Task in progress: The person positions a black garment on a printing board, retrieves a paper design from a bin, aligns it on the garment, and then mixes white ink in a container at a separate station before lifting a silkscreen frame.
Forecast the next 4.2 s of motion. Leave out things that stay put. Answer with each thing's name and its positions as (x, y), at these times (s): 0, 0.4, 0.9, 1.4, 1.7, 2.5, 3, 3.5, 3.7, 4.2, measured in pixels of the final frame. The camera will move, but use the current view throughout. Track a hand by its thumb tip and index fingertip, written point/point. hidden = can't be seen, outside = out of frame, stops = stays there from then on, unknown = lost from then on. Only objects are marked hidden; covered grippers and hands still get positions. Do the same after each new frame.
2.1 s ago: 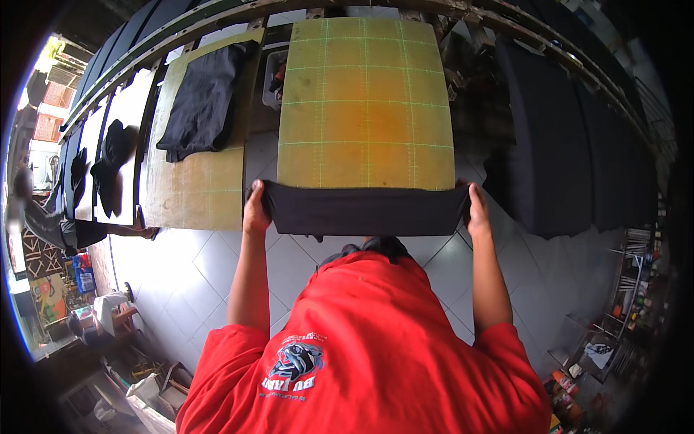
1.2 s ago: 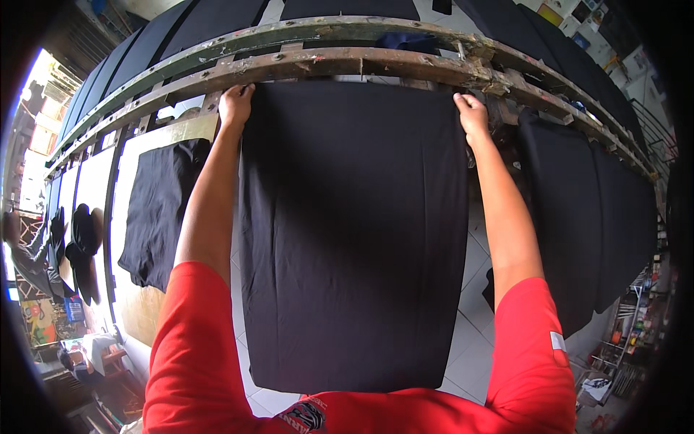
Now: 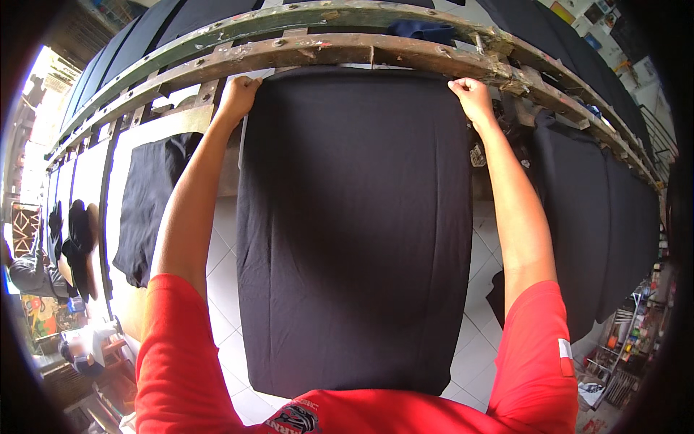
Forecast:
black T-shirt: (355, 217) (354, 220) (354, 228) (357, 255) (360, 257) (354, 271) (359, 261) (358, 223) stops
left hand: (261, 79)/(252, 95) (266, 86)/(265, 91) (251, 88)/(250, 93) (250, 356)/(261, 348) (251, 340)/(259, 338) (252, 356)/(250, 346) (252, 342)/(243, 337) (254, 115)/(257, 122) (266, 96)/(266, 101) (262, 103)/(247, 89)
right hand: (449, 82)/(452, 87) (445, 91)/(449, 101) (463, 90)/(462, 91) (454, 358)/(442, 347) (461, 343)/(458, 340) (460, 355)/(462, 347) (459, 331)/(460, 326) (460, 118)/(459, 123) (442, 100)/(444, 108) (447, 102)/(461, 94)

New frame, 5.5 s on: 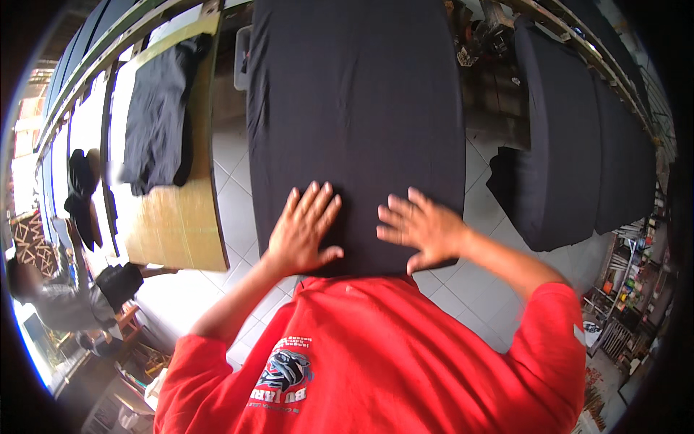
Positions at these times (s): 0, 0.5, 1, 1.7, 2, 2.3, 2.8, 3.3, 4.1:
left hand: (343, 253)/(335, 198) (310, 272)/(279, 254) (359, 283)/(356, 272) (386, 360)/(391, 357) (381, 361)/(385, 356) (352, 377)/(356, 373) (287, 390)/(291, 386) (297, 421)/(298, 423) outside
right hand: (409, 274)/(381, 229) (340, 272)/(326, 231) (358, 275)/(330, 246) (261, 197)/(251, 165) (314, 279)/(306, 264) (298, 323)/(297, 315) (237, 352)/(239, 347) (239, 371)/(236, 367) (235, 372)/(234, 368)

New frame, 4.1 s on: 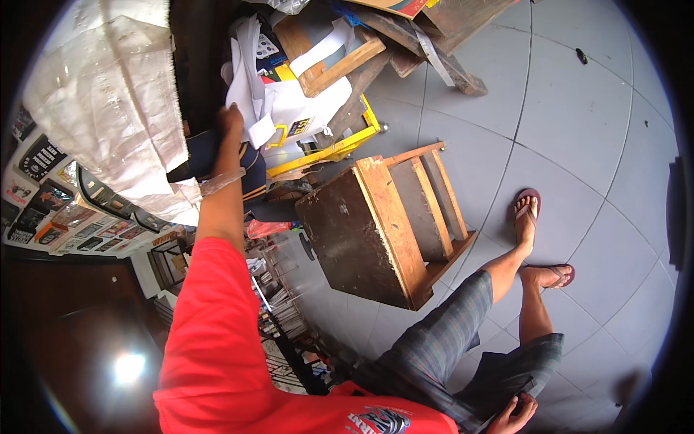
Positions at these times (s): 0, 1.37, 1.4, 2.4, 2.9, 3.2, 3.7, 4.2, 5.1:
thin translucent sheet: hidden (361, 321) (359, 336) hidden hidden hidden hidden hidden hidden
left hand: (233, 102)/(231, 108) (325, 362)/(323, 352) (331, 371)/(330, 362) (362, 373)/(358, 366) (382, 351)/(375, 338) (274, 313)/(272, 305) (100, 204)/(95, 189) (96, 160)/(92, 155) (150, 268)/(158, 265)
right hand: (515, 398)/(522, 396) (436, 338)/(457, 279) (425, 350)/(443, 288) (345, 30)/(347, 36) outside outside outside (82, 46)/(101, 31) (145, 174)/(154, 167)

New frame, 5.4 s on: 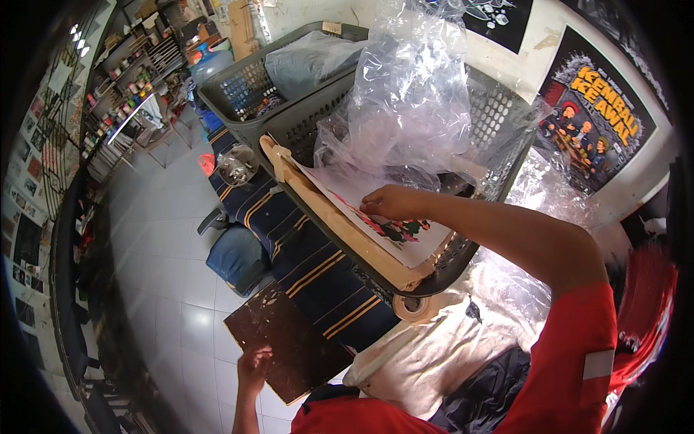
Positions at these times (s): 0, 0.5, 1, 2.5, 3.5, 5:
white paper sheet: hidden hidden hidden (363, 195) (161, 407) (121, 407)
left hand: (268, 354)/(267, 349) (272, 395)/(269, 387) (266, 410)/(265, 406) (266, 385)/(266, 381) (185, 415)/(195, 403) (121, 417)/(123, 414)
right hand: (363, 209)/(365, 210) (375, 209)/(367, 200) (372, 213)/(361, 208) (381, 188)/(376, 181) outside (119, 394)/(115, 387)

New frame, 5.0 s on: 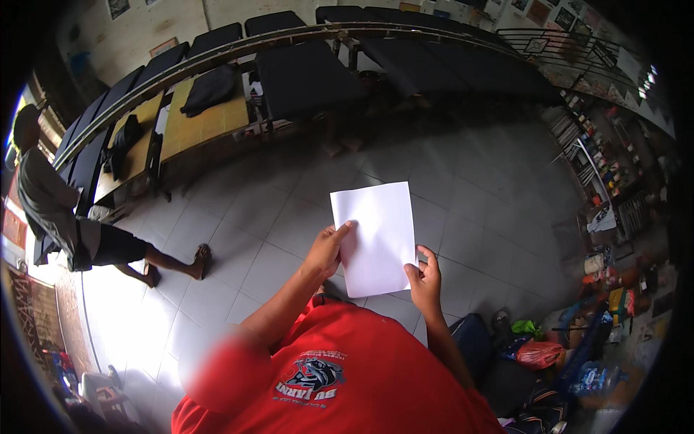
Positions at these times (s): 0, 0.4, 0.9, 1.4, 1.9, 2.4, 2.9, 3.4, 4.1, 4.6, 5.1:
white paper sheet: (375, 239) (373, 181) (377, 119) (316, 94) (312, 101) (286, 66) (322, 108) (315, 62) (292, 96) (323, 105) (334, 107)
left hand: (349, 222)/(357, 230) (369, 167)/(365, 175) (328, 130)/(331, 133) (320, 91)/(312, 78) (312, 103)/(304, 92) (285, 67)/(281, 58) (322, 112)/(315, 101) (314, 63)/(312, 53) (274, 145)/(264, 137) (304, 268)/(304, 275) (302, 137)/(313, 146)
right hand: (407, 265)/(417, 249) (391, 164)/(407, 141) (396, 83)/(397, 86) (333, 75)/(337, 77) (306, 100)/(308, 90) (280, 63)/(284, 56) (317, 109)/(320, 98) (311, 61)/(314, 52) (288, 98)/(281, 86) (320, 108)/(315, 92) (327, 109)/(331, 93)

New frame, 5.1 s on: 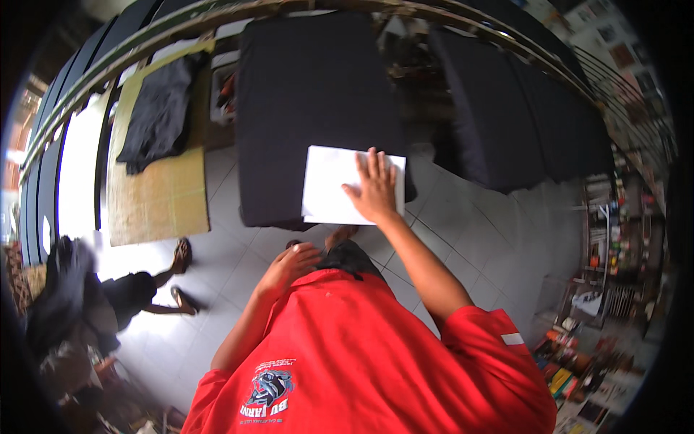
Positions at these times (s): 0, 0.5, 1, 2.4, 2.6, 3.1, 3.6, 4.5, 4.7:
white paper sheet: (354, 187) (455, 204) (503, 168) (499, 109) (492, 89) (518, 170) (531, 187) (555, 162) (545, 124)
left hand: (292, 246)/(309, 247) (452, 221)/(450, 211) (502, 182)/(496, 155) (504, 111)/(488, 89) (499, 91)/(482, 70) (510, 195)/(506, 198) (525, 200)/(516, 194) (557, 164)/(546, 145) (546, 125)/(535, 107)
right hand: (341, 187)/(356, 154) (466, 215)/(489, 190) (490, 171)/(496, 150) (494, 113)/(494, 95) (485, 87)/(486, 71) (516, 176)/(516, 152) (540, 199)/(536, 175) (545, 161)/(544, 144) (536, 123)/(534, 107)

